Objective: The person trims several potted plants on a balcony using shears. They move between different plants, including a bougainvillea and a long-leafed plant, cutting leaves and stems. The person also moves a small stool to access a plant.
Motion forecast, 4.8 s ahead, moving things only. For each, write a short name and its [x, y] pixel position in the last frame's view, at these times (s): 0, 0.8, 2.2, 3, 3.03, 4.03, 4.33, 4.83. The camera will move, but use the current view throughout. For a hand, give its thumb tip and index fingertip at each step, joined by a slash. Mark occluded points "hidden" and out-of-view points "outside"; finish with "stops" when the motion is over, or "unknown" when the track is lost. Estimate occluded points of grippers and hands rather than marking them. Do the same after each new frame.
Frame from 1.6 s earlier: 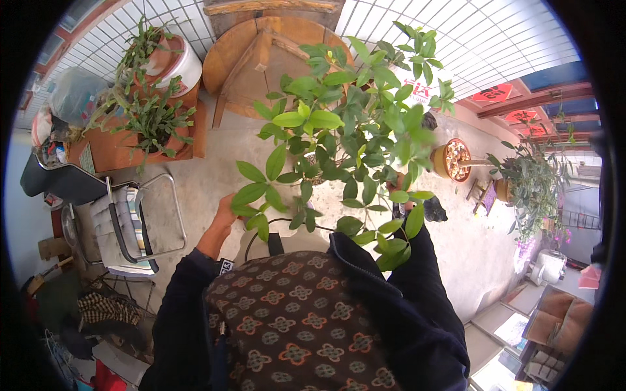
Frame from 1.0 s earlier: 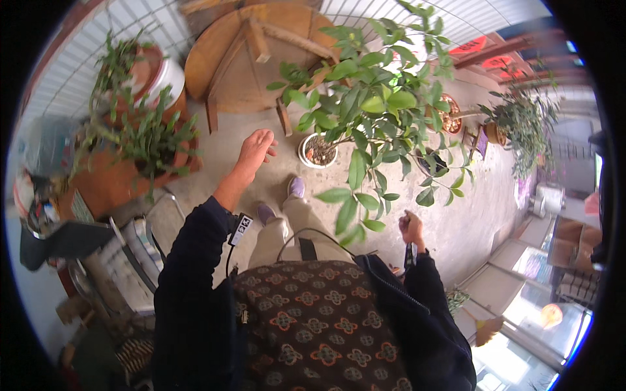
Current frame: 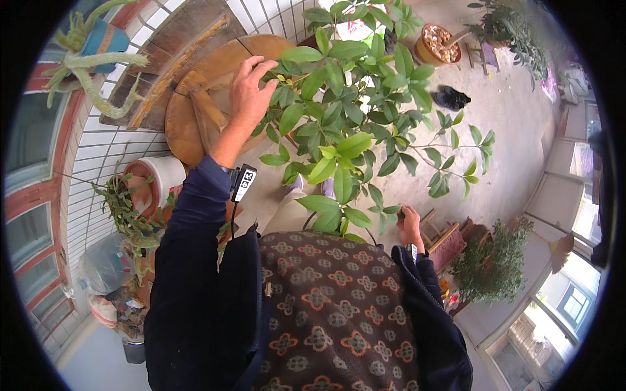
left hand: [275, 82]/[276, 66] [285, 80]/[287, 80] [194, 283]/[196, 281] [218, 271]/[220, 270] [215, 271]/[218, 270] [194, 272]/[190, 273] [212, 263]/[220, 261] [219, 244]/[225, 243]
right hand: [404, 207]/[398, 205] [399, 202]/[395, 197] [349, 230]/[345, 233] [261, 235]/[263, 236] [262, 235]/[264, 235] [233, 236]/[237, 232] [232, 238]/[232, 237] [239, 235]/[238, 235]

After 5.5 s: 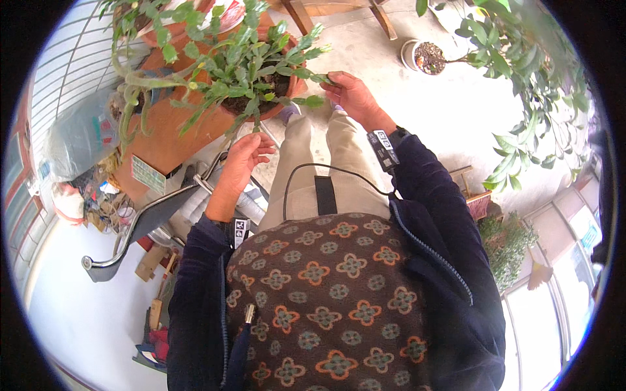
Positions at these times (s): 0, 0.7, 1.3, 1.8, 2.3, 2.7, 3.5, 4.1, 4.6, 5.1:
left hand: [255, 137]/[267, 138] [226, 135]/[226, 132] [237, 126]/[239, 127] [217, 138]/[218, 148] [211, 168]/[217, 163] [250, 187]/[256, 181] [251, 176]/[258, 170] [149, 55]/[165, 54] [180, 42]/[188, 42] [182, 101]/[185, 94]
right hand: [335, 76]/[327, 75] [285, 136]/[279, 125] [296, 130]/[290, 110] [282, 128]/[301, 134] unknown

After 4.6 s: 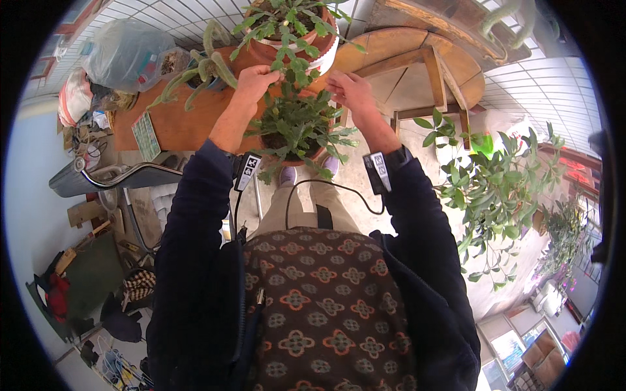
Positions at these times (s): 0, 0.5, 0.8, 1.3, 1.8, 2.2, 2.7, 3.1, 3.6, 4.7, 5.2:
left hand: [279, 71]/[283, 76] [240, 109]/[243, 105] [244, 110]/[246, 111] [247, 141]/[245, 139] [240, 141]/[242, 143] [242, 144]/[243, 146] [243, 174]/[244, 176] [265, 196]/[262, 200] [252, 72]/[256, 78] [267, 35]/[273, 49] [272, 34]/[276, 37]
right hand: [334, 73]/[330, 76] [352, 134]/[346, 133] [342, 150]/[337, 148] [298, 189]/[294, 190] [273, 168]/[272, 171] [283, 174]/[282, 173] [326, 173]/[320, 167] [363, 153]/[357, 152] [345, 75]/[340, 82] [308, 48]/[306, 55] [326, 31]/[316, 37]

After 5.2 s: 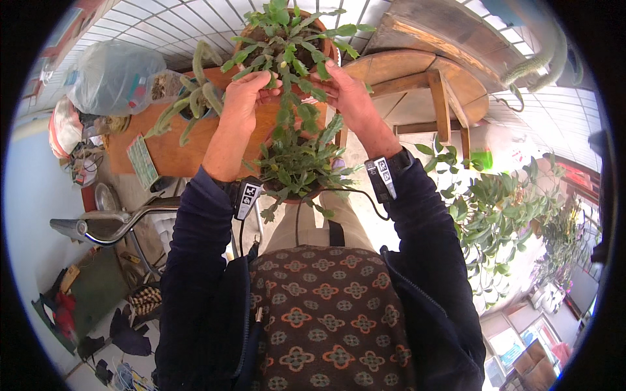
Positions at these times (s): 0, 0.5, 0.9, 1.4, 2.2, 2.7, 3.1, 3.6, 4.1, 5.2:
left hand: [267, 71]/[272, 73] [215, 82]/[217, 89] [231, 86]/[235, 93] [222, 96]/[225, 102] [226, 62]/[231, 67] [204, 79]/[213, 84] [201, 93]/[209, 95] [200, 100]/[210, 102] [217, 122]/[224, 122] [399, 297]/[386, 301]
right hand: [329, 68]/[317, 71] [350, 98]/[338, 101] [391, 103]/[378, 109] [358, 79]/[352, 84] [361, 31]/[357, 31] [346, 22]/[333, 26] [336, 11]/[326, 19] [342, 38]/[331, 41] [359, 101]/[346, 108] [381, 270]/[370, 274]

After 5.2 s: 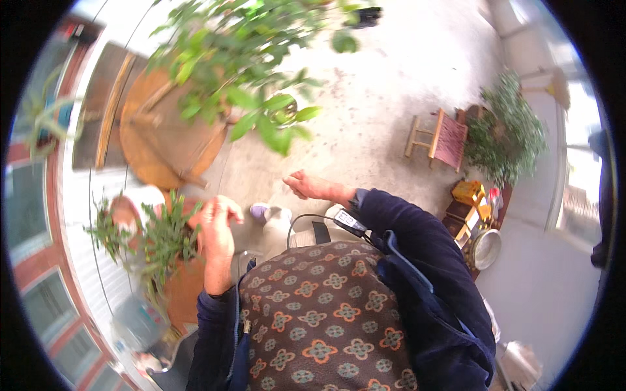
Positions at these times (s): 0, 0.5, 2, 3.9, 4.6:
left hand: [222, 197]/[232, 212] [364, 77]/[367, 91] outside outside outside
right hand: [285, 179]/[294, 191] [401, 102]/[397, 117] outside outside outside

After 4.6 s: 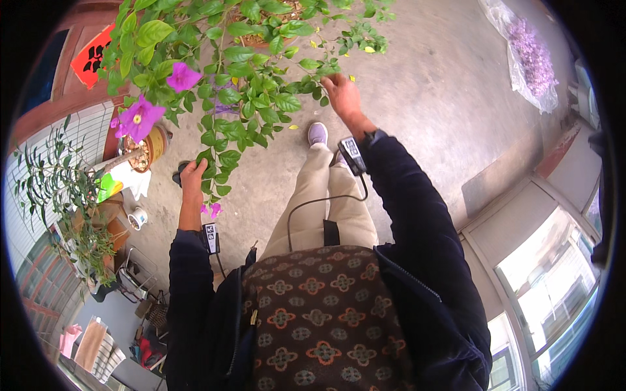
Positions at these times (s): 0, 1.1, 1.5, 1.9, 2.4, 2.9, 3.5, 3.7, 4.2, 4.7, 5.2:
left hand: [205, 160]/[208, 158] [256, 136]/[256, 135] [375, 12]/[370, 20] [365, 0]/[362, 6] [369, 10]/[368, 16] [380, 4]/[380, 15] outside/[384, 0] outside/[384, 0] outside/[380, 2] outside outside
right hand: [321, 81]/[328, 80] [374, 54]/[373, 58] [386, 50]/[386, 58] [388, 6]/[386, 13] outside/[408, 0] outside outside outside outside outside outside

